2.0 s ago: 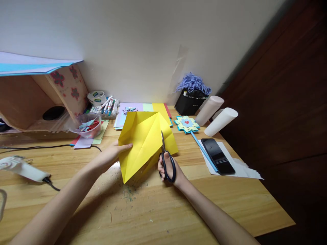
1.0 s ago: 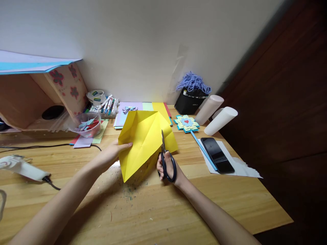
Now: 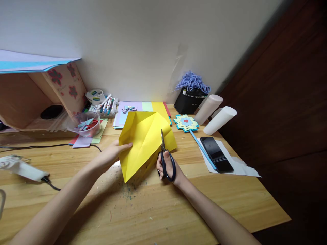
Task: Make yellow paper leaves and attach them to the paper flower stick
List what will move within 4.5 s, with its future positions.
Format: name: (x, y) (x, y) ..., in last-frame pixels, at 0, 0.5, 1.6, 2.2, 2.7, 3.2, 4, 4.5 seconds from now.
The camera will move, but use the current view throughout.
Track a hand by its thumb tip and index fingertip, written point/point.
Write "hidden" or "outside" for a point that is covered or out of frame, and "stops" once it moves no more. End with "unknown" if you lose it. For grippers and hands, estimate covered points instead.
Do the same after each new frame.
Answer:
left hand: (135, 144)/(138, 141) (135, 144)/(137, 142) (137, 145)/(138, 143) (137, 147)/(139, 145) (137, 146)/(138, 144) (137, 147)/(138, 147) stops

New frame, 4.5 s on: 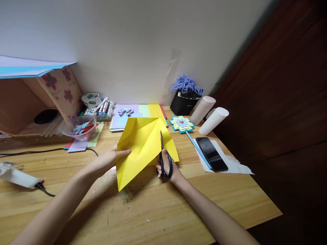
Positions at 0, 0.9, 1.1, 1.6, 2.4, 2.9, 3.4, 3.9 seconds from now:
right hand: (161, 148)/(158, 159) (164, 148)/(159, 159) (164, 148)/(158, 158) (161, 148)/(159, 158) (165, 146)/(160, 157) (165, 146)/(159, 156) stops

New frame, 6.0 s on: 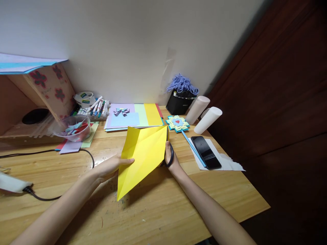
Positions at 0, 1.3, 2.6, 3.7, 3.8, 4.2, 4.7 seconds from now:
creased yellow paper sheet: (143, 154) (125, 169) (113, 124) (104, 122) stops
black-handled scissors: (169, 150) (162, 153) (153, 162) (145, 176) stops
left hand: (136, 161)/(138, 163) (111, 162)/(114, 156) (125, 143)/(124, 142) (119, 141)/(119, 141) stops
right hand: (167, 142)/(157, 153) (150, 167)/(154, 160) (159, 154)/(148, 165) (152, 173)/(143, 186) (152, 173)/(143, 186) (150, 173)/(143, 186) (146, 177)/(144, 184)

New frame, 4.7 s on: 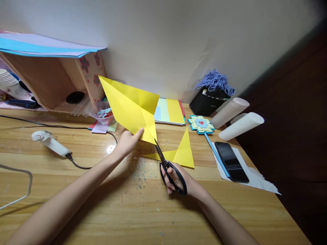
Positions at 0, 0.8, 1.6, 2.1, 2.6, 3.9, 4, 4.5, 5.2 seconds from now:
creased yellow paper sheet: (132, 108) (134, 108) (137, 111) (136, 110) hidden (136, 114) (136, 113) (139, 113) (143, 116)
black-handled scissors: (167, 168) (165, 168) (165, 166) (163, 165) (156, 157) stops
right hand: (170, 169)/(163, 176) (174, 166)/(160, 176) (169, 165)/(161, 175) (166, 163)/(160, 172) (159, 150)/(153, 164) (157, 153)/(154, 164) (159, 152)/(153, 165) stops

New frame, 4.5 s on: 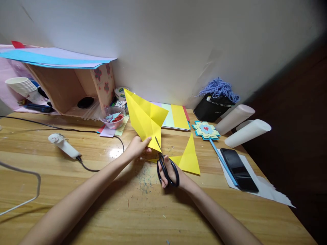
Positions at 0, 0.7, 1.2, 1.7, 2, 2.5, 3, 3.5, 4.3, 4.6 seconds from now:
creased yellow paper sheet: (146, 118) (149, 120) (149, 121) (152, 122) (151, 122) (152, 125) (152, 125) (155, 127) (157, 129) (158, 130)
left hand: (152, 139)/(153, 141) (155, 141)/(155, 143) (155, 140)/(155, 143) (158, 143)/(157, 146) (158, 142)/(157, 148) (160, 144)/(158, 150) (159, 145)/(159, 151) (161, 147)/(160, 152) (163, 149)/(162, 153) (164, 149)/(162, 153)
right hand: (166, 156)/(158, 170) (167, 155)/(158, 169) (164, 156)/(158, 168) (168, 153)/(158, 167) (165, 155)/(158, 166) (167, 154)/(159, 167) (166, 154)/(160, 166) (170, 153)/(160, 168) (172, 153)/(164, 176) (170, 152)/(164, 174)

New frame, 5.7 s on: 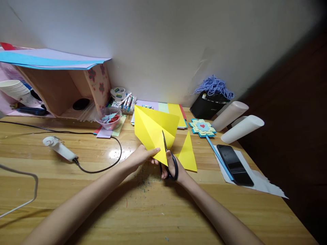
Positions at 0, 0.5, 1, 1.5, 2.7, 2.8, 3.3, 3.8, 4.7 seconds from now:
left hand: (163, 150)/(161, 155) (164, 151)/(162, 155) (164, 151)/(161, 157) (165, 153)/(161, 159) (153, 146)/(152, 152) (154, 147)/(153, 152) (151, 147)/(151, 150) stops
right hand: (168, 150)/(159, 166) (168, 151)/(158, 165) (169, 149)/(155, 162) (169, 149)/(155, 157) (176, 148)/(160, 160) (177, 147)/(161, 159) (177, 147)/(161, 159) (175, 149)/(162, 160) (174, 150)/(163, 159)

